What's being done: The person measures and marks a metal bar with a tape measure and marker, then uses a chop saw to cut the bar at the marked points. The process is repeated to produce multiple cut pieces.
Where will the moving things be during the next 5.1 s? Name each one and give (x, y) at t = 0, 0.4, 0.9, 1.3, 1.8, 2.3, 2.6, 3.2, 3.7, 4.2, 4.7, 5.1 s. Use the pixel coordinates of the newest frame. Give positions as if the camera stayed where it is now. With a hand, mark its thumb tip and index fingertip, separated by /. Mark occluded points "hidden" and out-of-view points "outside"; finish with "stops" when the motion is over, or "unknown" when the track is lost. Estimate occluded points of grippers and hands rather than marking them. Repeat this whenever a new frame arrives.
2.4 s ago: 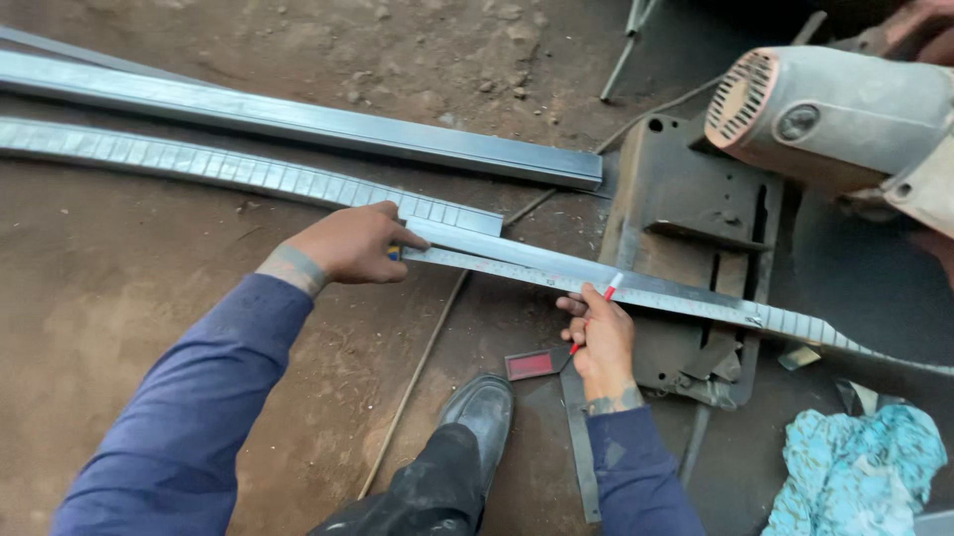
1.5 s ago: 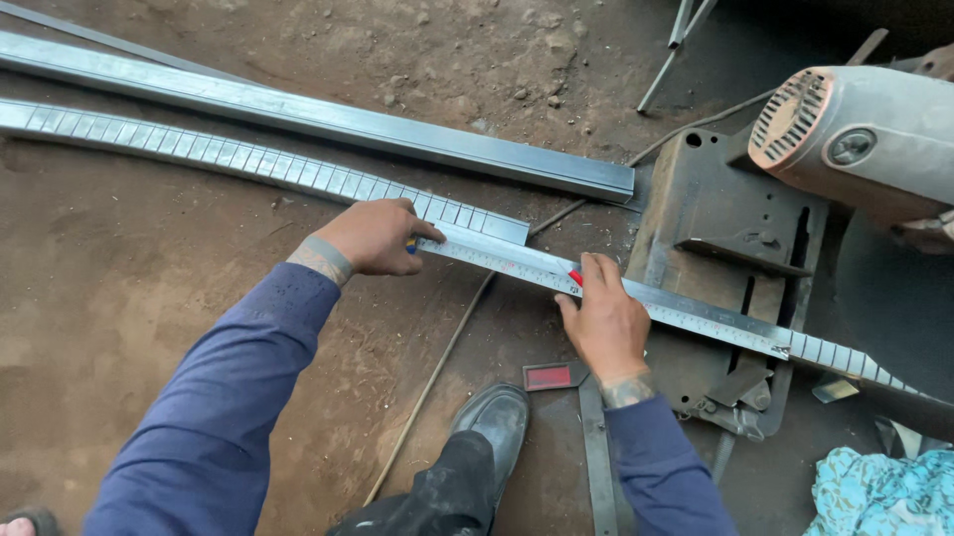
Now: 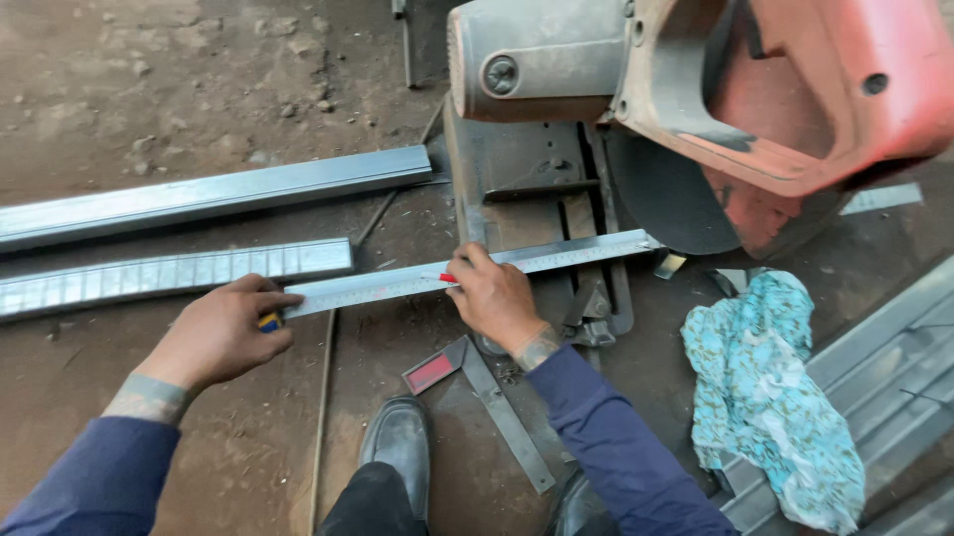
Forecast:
yellow and blue tape measure: (268, 320) (278, 319) (285, 322) (283, 323) (283, 323) (276, 321) (268, 321) (259, 322) (251, 337) (248, 324) (393, 335) (459, 330)
red marker pen: (449, 277) (465, 254) (403, 262) (371, 270) (368, 276) (390, 265) (462, 315) (523, 305) (532, 317) (515, 307) (511, 322) (545, 325)
square metal bar with slotted end: (604, 246) (598, 248) (588, 249) (586, 249) (584, 249) (585, 248) (593, 249) (599, 250) stops
left hand: (289, 329)/(301, 302) (282, 337)/(289, 311) (280, 334)/(287, 310) (281, 333)/(282, 311) (283, 334)/(280, 312) (276, 335)/(278, 313) (275, 335)/(284, 311) (272, 341)/(281, 305) (269, 361)/(278, 315) (270, 347)/(269, 300) (416, 354)/(404, 314) (484, 351)/(474, 305)
right hand: (453, 291)/(457, 275) (458, 231)/(434, 232) (382, 262)/(379, 254) (351, 282)/(348, 274) (350, 287)/(348, 280) (366, 267)/(366, 262) (446, 298)/(434, 304) (510, 279)/(506, 288) (526, 288)/(530, 309) (495, 281)/(507, 299) (488, 305)/(494, 341) (510, 311)/(501, 322)

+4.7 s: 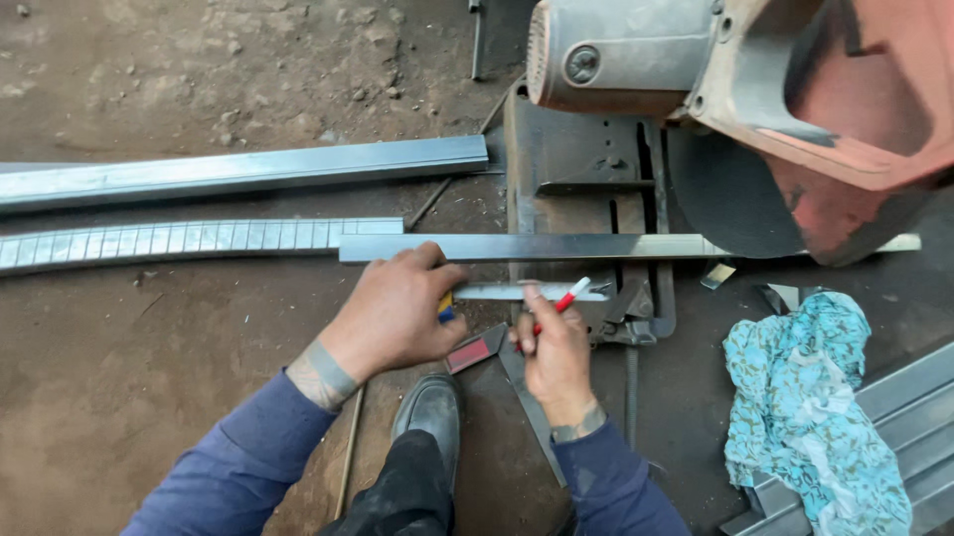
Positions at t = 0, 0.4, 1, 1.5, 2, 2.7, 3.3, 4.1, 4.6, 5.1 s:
yellow and blue tape measure: (446, 307) (505, 306) (499, 323) (479, 317) (460, 311) stops
red marker pen: (558, 307) (582, 307) (580, 333) (587, 333) (637, 301) (917, 400) outside (809, 403) (761, 362) (730, 352)
small white marker cap: (533, 313) (533, 313) (533, 313) (533, 313) (552, 306) (793, 466) outside (720, 446) (705, 381) (684, 373)
left hand: (467, 325)/(457, 288) (531, 330)/(523, 287) (524, 339)/(521, 320) (521, 338)/(511, 315) (554, 315)/(540, 305) outside/(882, 510) unknown
right hand: (537, 288)/(539, 323) (557, 297)/(547, 306) (591, 307)/(578, 300) (593, 308)/(582, 300) (677, 299)/(656, 291) outside unknown

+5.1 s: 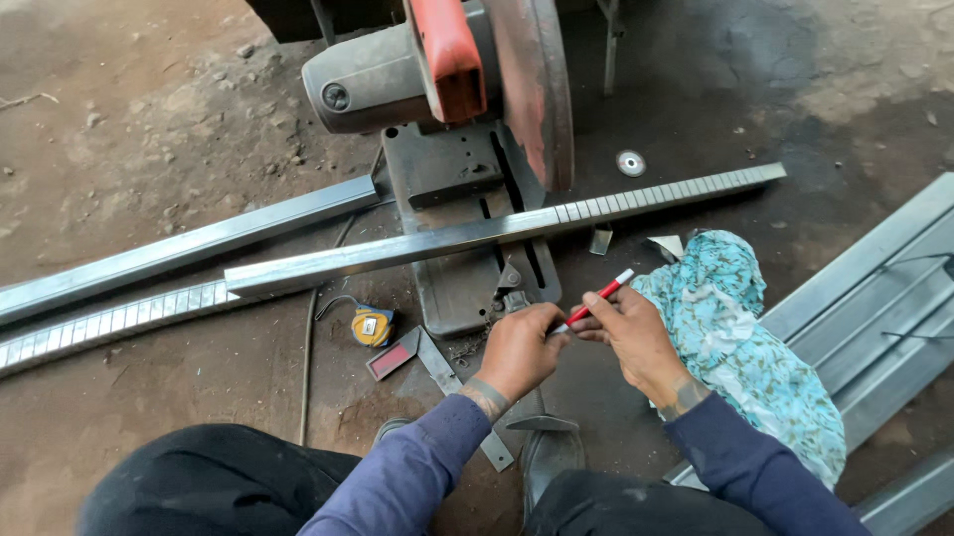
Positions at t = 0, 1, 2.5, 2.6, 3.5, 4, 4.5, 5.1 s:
red marker pen: (595, 301) (548, 339) stops
small white marker cap: (560, 329) (547, 304) stops
square metal bar with slotted end: (514, 226) (516, 226) (514, 191) (515, 190) (511, 189) stops
red and grey chop saw: (455, 82) (455, 82) (439, 48) (438, 45) (440, 53) (432, 57) stops
left hand: (568, 337)/(563, 320) (314, 286)/(310, 234) (308, 266)/(294, 239) (306, 265)/(296, 238) (279, 271)/(260, 221) (291, 268)/(268, 237) (292, 265)/(267, 247) (357, 239)/(346, 209)
right hand: (588, 294)/(591, 298) (576, 308)/(579, 288) (422, 18)/(414, 12) outside/(406, 19) (400, 15)/(414, 36) (369, 17)/(397, 23) (380, 20)/(406, 32) (379, 15)/(407, 25)

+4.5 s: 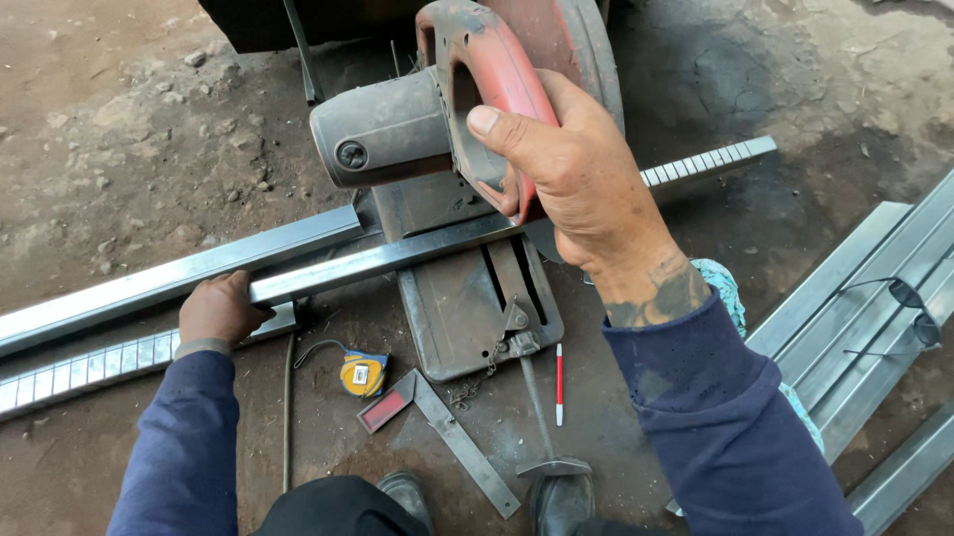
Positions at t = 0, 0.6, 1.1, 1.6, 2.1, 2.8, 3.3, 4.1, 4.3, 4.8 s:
square metal bar with slotted end: (507, 225) (505, 222) (500, 222) (501, 220) (480, 228) (478, 229) (478, 228) (475, 228) (473, 228) (492, 223)
left hand: (274, 314)/(243, 295) (350, 284)/(337, 250) (357, 282)/(335, 266) (355, 280)/(339, 260) (353, 279)/(334, 263) (356, 280)/(334, 265) (353, 281)/(334, 265) stops
right hand: (477, 112)/(487, 114) (477, 106)/(492, 108) (471, 83)/(492, 111) (468, 78)/(485, 101) (485, 166)/(488, 134) (488, 174)/(489, 143) (489, 183)/(486, 139) (495, 204)/(494, 153) (495, 213)/(496, 165) (481, 136)/(477, 97)

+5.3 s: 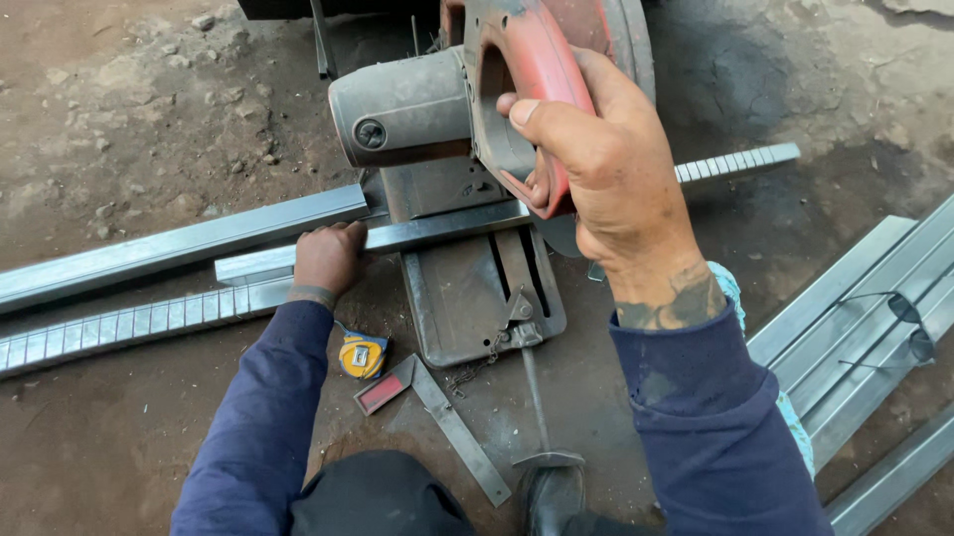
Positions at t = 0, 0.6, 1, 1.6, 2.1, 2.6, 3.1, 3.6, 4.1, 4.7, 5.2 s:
square metal bar with slotted end: (511, 213) (504, 217) (504, 215) (499, 220) (495, 219) (490, 219) (512, 215) (515, 212) (504, 216) (498, 218) (495, 219)
red and grey chop saw: (499, 101) (501, 112) (503, 112) (501, 117) (502, 116) (503, 120) (489, 89) (487, 91) (492, 113) (498, 118) (500, 120)
right hand: (510, 112)/(515, 91) (527, 149)/(524, 105) (530, 151)/(526, 116) (528, 177)/(526, 120) (531, 185)/(532, 125) (533, 200)/(528, 135) (502, 90)/(512, 72) (504, 87)/(514, 73) (525, 156)/(520, 114) (525, 178)/(523, 127) (529, 188)/(529, 132)

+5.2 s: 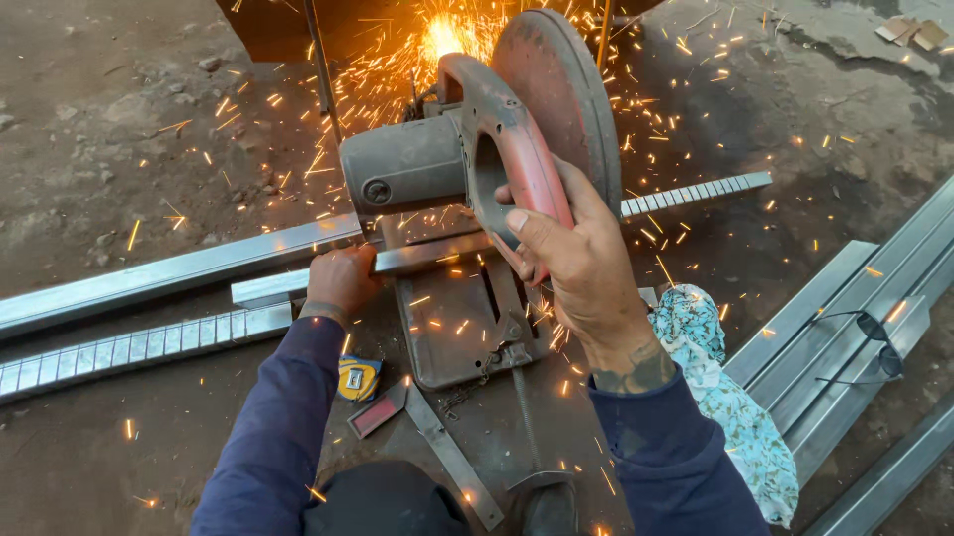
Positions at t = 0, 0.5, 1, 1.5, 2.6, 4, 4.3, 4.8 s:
square metal bar with slotted end: (484, 243) (482, 243) (503, 239) (504, 237) (483, 243) (505, 236) stops
red and grey chop saw: (489, 152) (488, 152) (472, 129) (475, 132) (484, 147) (473, 123) stops
left hand: (380, 277)/(366, 269) (384, 278)/(365, 268) (388, 280)/(370, 267) (390, 275)/(375, 262) (387, 272)/(375, 263) (387, 273)/(378, 262) (399, 278)/(382, 262) (400, 276)/(390, 258)
right hand: (514, 210)/(514, 162) (516, 222)/(515, 160) (488, 136)/(491, 115) (502, 154)/(500, 113) (509, 207)/(503, 153) (497, 135)/(497, 99) (485, 117)/(486, 107) (489, 123)/(485, 107)

